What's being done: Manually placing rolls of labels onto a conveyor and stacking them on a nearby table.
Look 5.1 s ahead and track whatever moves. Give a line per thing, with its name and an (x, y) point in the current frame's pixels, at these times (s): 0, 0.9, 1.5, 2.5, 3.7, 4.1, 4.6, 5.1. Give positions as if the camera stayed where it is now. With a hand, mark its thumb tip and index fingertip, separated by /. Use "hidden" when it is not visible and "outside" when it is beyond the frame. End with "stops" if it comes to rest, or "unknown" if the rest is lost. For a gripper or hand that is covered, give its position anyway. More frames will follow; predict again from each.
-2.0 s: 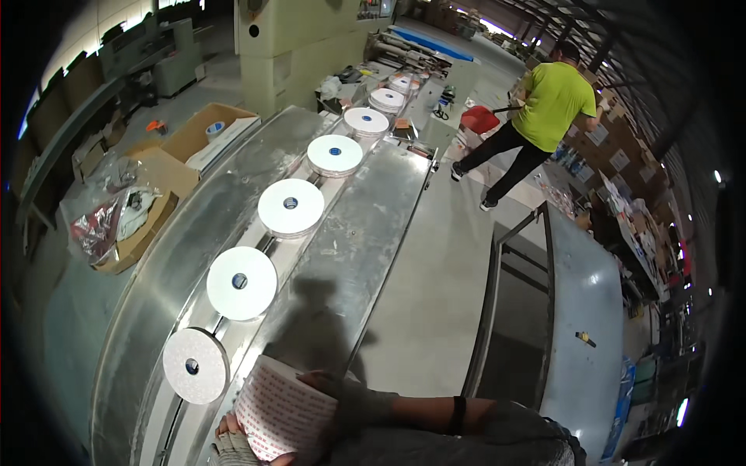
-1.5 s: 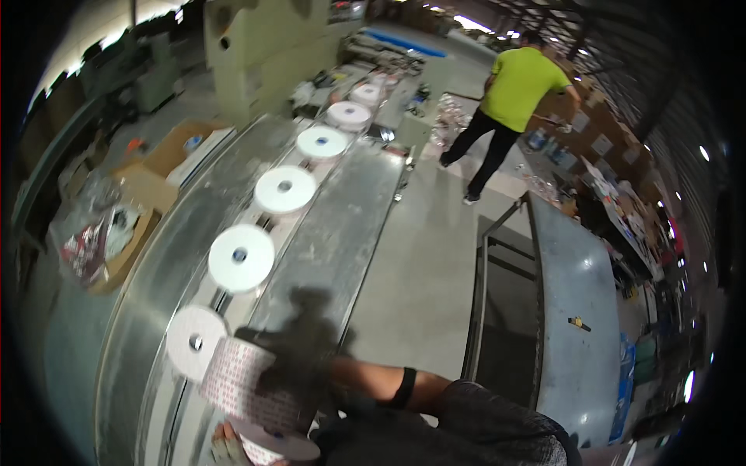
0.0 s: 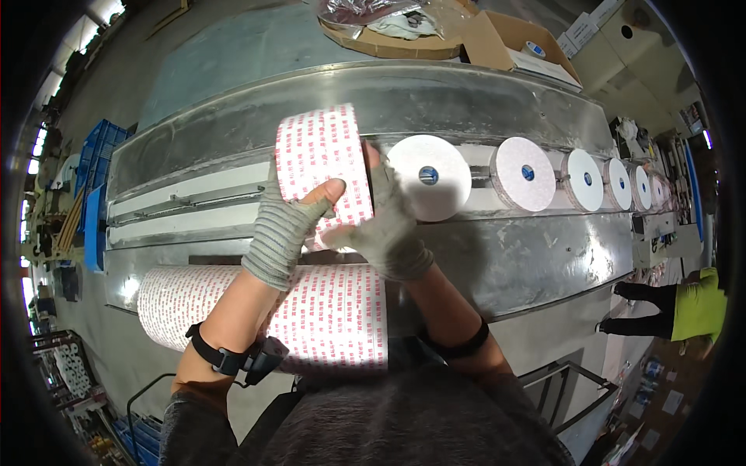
white label roll with red print: (322, 172) (255, 168) (319, 183) stops
white label roll with red print: (293, 172) (239, 184) (208, 178) (266, 194) stops
white label roll with red print: hidden hidden hidden (246, 278) (191, 186) (205, 190) (360, 176) (342, 180)
white label roll with red print: hidden hidden hidden (238, 280) (163, 186) (167, 192) (255, 177) (248, 189)
white label roll with red print: hidden hidden hidden (330, 281) (255, 217) (298, 288) (298, 288) (306, 276)
white label roll with red print: hidden hidden hidden (306, 284) (233, 212) (299, 277) (299, 277) (307, 266)
long stack of red-printed label rolls: (266, 315) (266, 315) (266, 315) (199, 297) stops
left hand: (338, 180)/(307, 149) (250, 187)/(225, 153) (213, 212)/(217, 179) (258, 337)/(251, 252) (196, 196)/(191, 164) (204, 177)/(225, 169) (271, 223)/(294, 182) (253, 222)/(272, 189)
right hand: (321, 235)/(369, 146) (274, 227)/(265, 153) (261, 273)/(232, 204) (293, 313)/(328, 261) (223, 255)/(253, 214) (232, 253)/(265, 195) (351, 201)/(366, 166) (305, 307)/(297, 277)

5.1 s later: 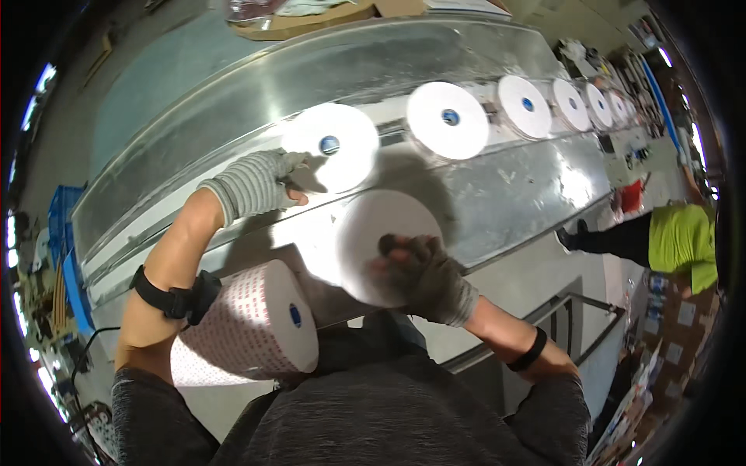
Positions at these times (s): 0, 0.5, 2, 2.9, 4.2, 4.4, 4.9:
white label roll with red print: (389, 256) (260, 170) (425, 121) (425, 121) (425, 121) (425, 121) hidden
white label roll with red print: (389, 243) (159, 207) (296, 163) stops
white label roll with red print: hidden hidden (258, 174) (486, 110) stops
white label roll with red print: hidden hidden (223, 314) (193, 199) (349, 136) stops
white label roll with red print: hidden hidden hidden hidden (145, 248) (166, 216) (250, 171)
white label roll with red print: hidden hidden hidden hidden (136, 241) (118, 236) (125, 226)
white label roll with red print: hidden hidden hidden hidden (164, 204) (119, 222) (146, 215)
long stack of red-printed label rolls: (242, 326) (242, 326) (210, 317) (210, 324) (212, 333) stops
left hand: (304, 208)/(311, 161) (203, 252)/(186, 184) (257, 337)/(224, 270) (267, 358)/(228, 284) (189, 278)/(144, 192) (141, 234)/(144, 217) (130, 225)/(152, 219)
right hand: (395, 295)/(378, 262) (276, 196)/(277, 158) (273, 240)/(274, 194) (232, 232)/(223, 182) (178, 198)/(181, 198) (202, 227)/(213, 188) (158, 258)/(182, 183)

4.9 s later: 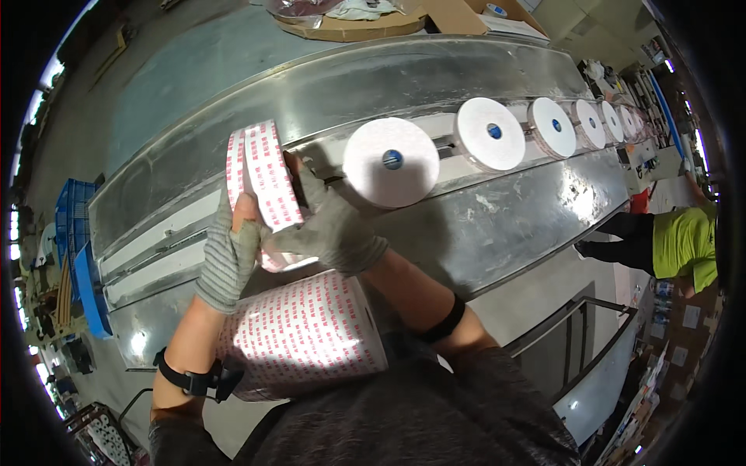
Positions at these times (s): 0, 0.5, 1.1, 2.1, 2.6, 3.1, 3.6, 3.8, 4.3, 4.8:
white label roll with red print: (275, 181) (384, 173) (384, 173) (384, 173) (384, 173) (384, 173) (384, 173) (384, 173) hidden hidden
white label roll with red print: (241, 186) (205, 220) (476, 160) stops
white label roll with red print: hidden hidden (348, 296) (264, 187) (516, 128) stops
white label roll with red print: hidden hidden (325, 304) (203, 211) (210, 211) (450, 138) stops
white label roll with red print: hidden hidden (286, 322) (162, 215) (176, 224) (166, 251) (230, 218) (262, 203) (349, 169) (349, 169)
white label roll with red print: hidden hidden hidden hidden hidden hidden (282, 301) (271, 302) (262, 204) (259, 200)
white label roll with red print: hidden hidden hidden hidden hidden hidden hidden hidden (199, 319) (186, 298)
long stack of red-printed label rolls: (301, 336) (301, 336) (260, 327) (234, 335) (234, 335) (234, 335) (249, 313) (237, 320) (234, 321) (231, 310)
left hand: (229, 193)/(249, 193) (192, 238)/(196, 201) (287, 362)/(247, 285) (183, 244)/(188, 220) (168, 233)/(186, 221) (150, 272)/(164, 245) (258, 328)/(233, 272) (275, 340)/(234, 277) (273, 342)/(240, 277) (254, 322)/(211, 271)
right hand: (268, 240)/(295, 154) (267, 276)/(253, 217) (316, 375)/(336, 285) (249, 226)/(260, 191) (201, 266)/(224, 198) (203, 294)/(194, 229) (284, 343)/(289, 288) (286, 355)/(284, 279) (262, 248)/(274, 189) (273, 332)/(261, 284)

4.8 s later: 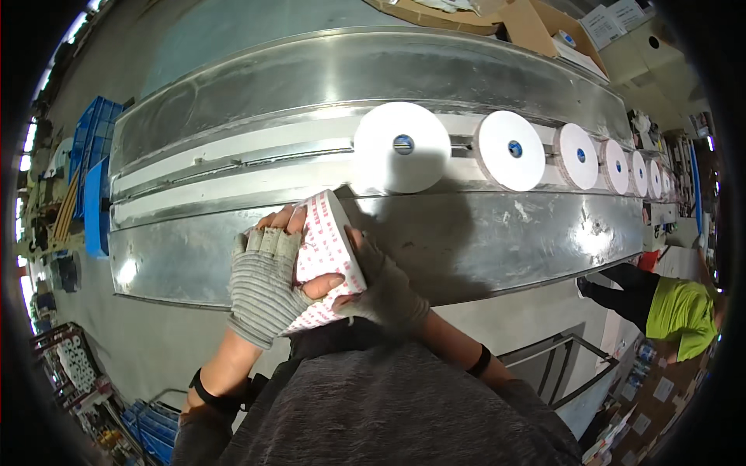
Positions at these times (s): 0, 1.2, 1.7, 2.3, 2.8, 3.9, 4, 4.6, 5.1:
white label roll with red print: (338, 245) (245, 168) (276, 161) (276, 161) (276, 161) hidden hidden hidden hidden
white label roll with red print: hidden (269, 284) (270, 272) (231, 165) (250, 164) hidden hidden hidden hidden
white label roll with red print: hidden (272, 286) (270, 278) (215, 267) (184, 207) hidden hidden hidden hidden
white label roll with red print: hidden (255, 292) (251, 287) (197, 284) (175, 294) (488, 388) (483, 396) hidden hidden
left hand: (341, 286)/(297, 214) (293, 315)/(245, 252) (276, 293)/(232, 243) (176, 286)/(183, 269) (151, 296)/(159, 279) (467, 396)/(495, 379) (463, 421)/(494, 403) outside outside
right hand: (348, 301)/(351, 243) (268, 192)/(276, 151) (292, 309)/(297, 257) (229, 224)/(233, 183) (203, 246)/(184, 204) (447, 406)/(469, 392) (442, 407)/(471, 399) unknown

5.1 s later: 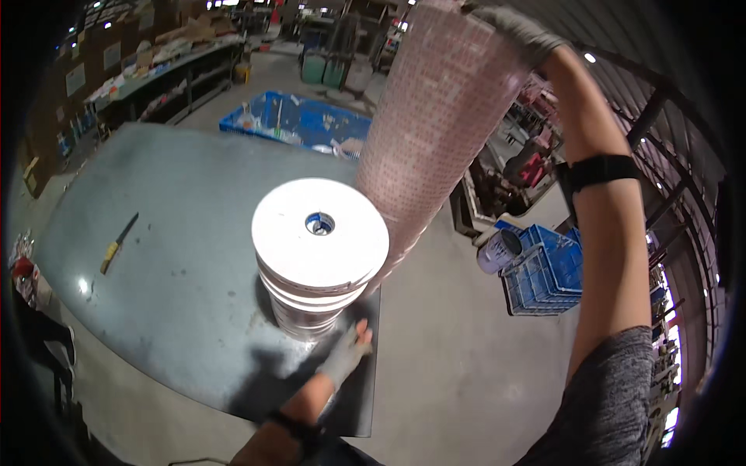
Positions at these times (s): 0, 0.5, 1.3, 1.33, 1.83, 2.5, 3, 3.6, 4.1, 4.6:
tall stack of red-printed label rolls: (431, 128) (506, 204) (489, 323) (488, 330) (261, 311) hidden hidden hidden hidden hidden
left hand: (369, 333)/(364, 327) (339, 299)/(337, 298) (349, 341)/(365, 339) (349, 353)/(365, 351) (162, 416)/(167, 403) unknown
right hand: (472, 14)/(466, 15) (501, 83)/(498, 74) (506, 213)/(507, 195) (497, 220)/(497, 201) (211, 285)/(229, 244) unknown

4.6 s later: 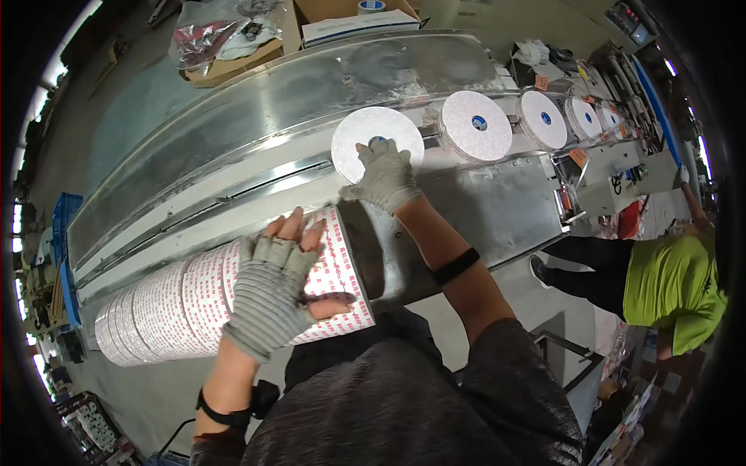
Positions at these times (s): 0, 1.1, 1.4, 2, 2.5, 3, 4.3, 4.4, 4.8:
white label roll with red print: (378, 147) (401, 138) stops
tall stack of red-printed label rolls: (231, 294) (220, 309) (196, 319) stops
white label roll with red print: hidden (320, 283) (357, 248) (294, 161) (467, 123) stops
white label roll with red print: hidden (298, 290) (337, 257) (211, 192) (205, 189) (364, 143) stops
white label roll with red print: hidden (270, 299) (302, 273) (181, 194) (188, 217) (181, 208) hidden hidden hidden
white label roll with red print: hidden hidden (284, 305) (280, 313) (280, 313) (280, 313) (272, 169) (294, 163) (275, 179)
white label roll with red print: hidden hidden hidden (242, 320) (242, 320) (242, 320) (198, 194) (197, 203) (194, 213)
left hand: (348, 306)/(318, 226) (275, 315)/(243, 250) (276, 350)/(242, 277) (198, 215)/(195, 180) (166, 214)/(183, 202) (182, 251)/(194, 199) (215, 246)/(208, 178) (217, 250)/(221, 189) (198, 326)/(202, 256)
right hand: (351, 190)/(365, 145) (326, 352)/(324, 284) (336, 297)/(340, 249) (271, 203)/(290, 150) (204, 240)/(217, 175) (225, 281)/(206, 206) (270, 211)/(290, 151) (278, 214)/(293, 162) (297, 283)/(313, 236)

